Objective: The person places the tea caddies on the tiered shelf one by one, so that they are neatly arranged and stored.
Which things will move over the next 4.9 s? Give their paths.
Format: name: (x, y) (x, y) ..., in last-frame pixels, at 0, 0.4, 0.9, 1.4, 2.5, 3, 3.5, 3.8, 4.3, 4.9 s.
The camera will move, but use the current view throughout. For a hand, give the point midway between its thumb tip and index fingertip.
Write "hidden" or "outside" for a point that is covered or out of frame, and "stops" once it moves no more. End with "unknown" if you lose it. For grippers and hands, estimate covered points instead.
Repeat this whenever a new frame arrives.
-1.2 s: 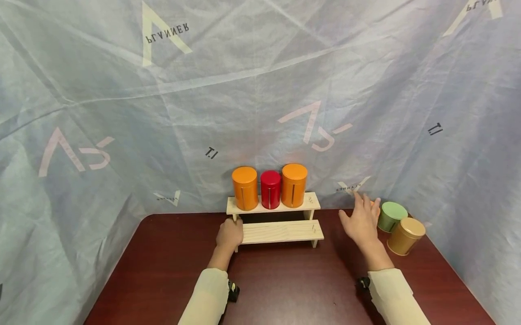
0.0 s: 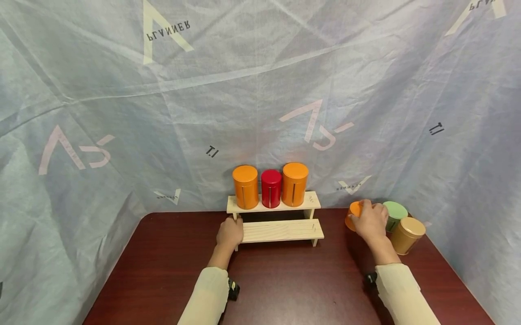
short orange tea caddy: (357, 215) (351, 213) (351, 210) (346, 209) (333, 211) (324, 212) (315, 215) (308, 217) (296, 220) (285, 225)
right hand: (360, 210) (356, 203) (364, 198) (352, 197) (335, 203) (327, 206) (318, 208) (311, 210) (298, 216) (286, 220)

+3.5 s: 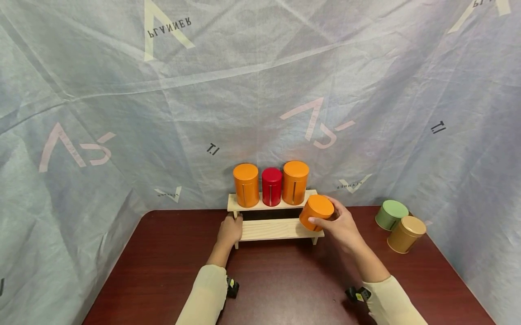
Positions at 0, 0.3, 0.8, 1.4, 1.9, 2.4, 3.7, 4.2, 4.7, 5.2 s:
short orange tea caddy: (316, 213) (309, 215) (297, 218) (285, 223) (275, 224) (267, 224) (253, 222) (253, 222) (249, 222) (248, 222)
right hand: (319, 207) (312, 209) (299, 214) (287, 218) (277, 220) (268, 220) (254, 221) stops

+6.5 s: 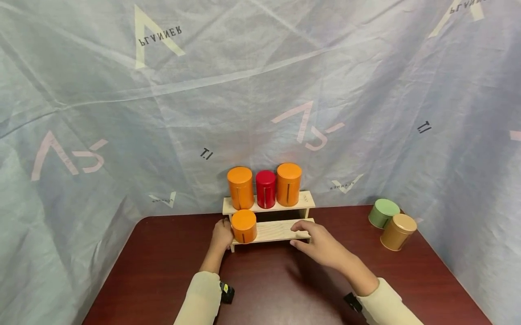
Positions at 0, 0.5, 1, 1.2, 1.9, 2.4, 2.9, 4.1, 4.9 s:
gold tea caddy: (398, 232) (398, 232) (398, 232) (398, 232) (393, 232) (382, 226) (372, 222) (354, 225) (349, 226)
right hand: (294, 237) (329, 235) (377, 219) (388, 216) (399, 221) (386, 215) (385, 205) (364, 209) (359, 211)

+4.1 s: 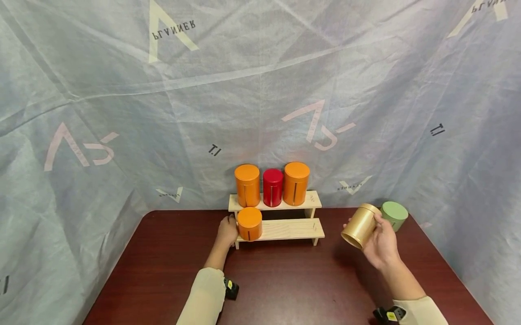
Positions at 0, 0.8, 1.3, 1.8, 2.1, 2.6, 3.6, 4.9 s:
gold tea caddy: (361, 227) (357, 228) (348, 229) (335, 230) (333, 229) (326, 229) (320, 229) (290, 228)
right hand: (372, 211) (367, 213) (360, 213) (344, 216) (343, 215) (336, 214) (325, 213) (294, 221)

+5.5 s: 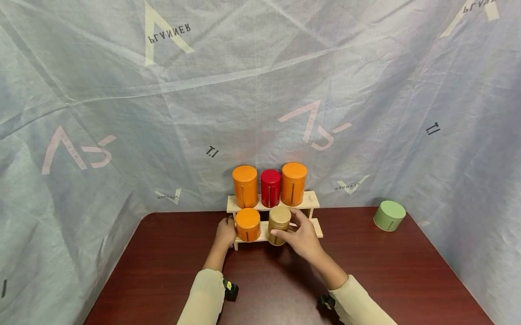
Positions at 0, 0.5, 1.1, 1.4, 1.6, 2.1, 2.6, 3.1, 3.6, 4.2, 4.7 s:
gold tea caddy: (278, 226) (274, 223) (272, 219) stops
right hand: (281, 220) (278, 219) (275, 224) (274, 223) (274, 224) (274, 224) (281, 224) (293, 227) (309, 225) (333, 217) (354, 213)

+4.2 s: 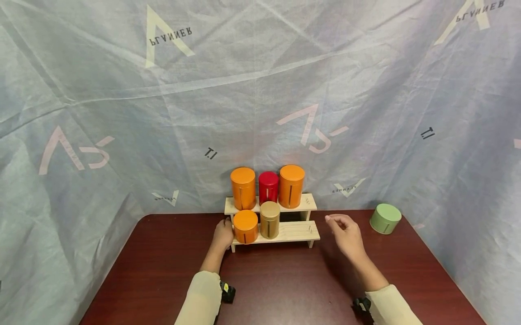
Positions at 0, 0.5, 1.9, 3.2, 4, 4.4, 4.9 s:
green tea caddy: (385, 218) (385, 218) (386, 217) (367, 212) (343, 210) (328, 215) (315, 215)
right hand: (330, 219) (350, 215) (396, 211) (373, 199) (348, 202) (332, 208) (321, 209)

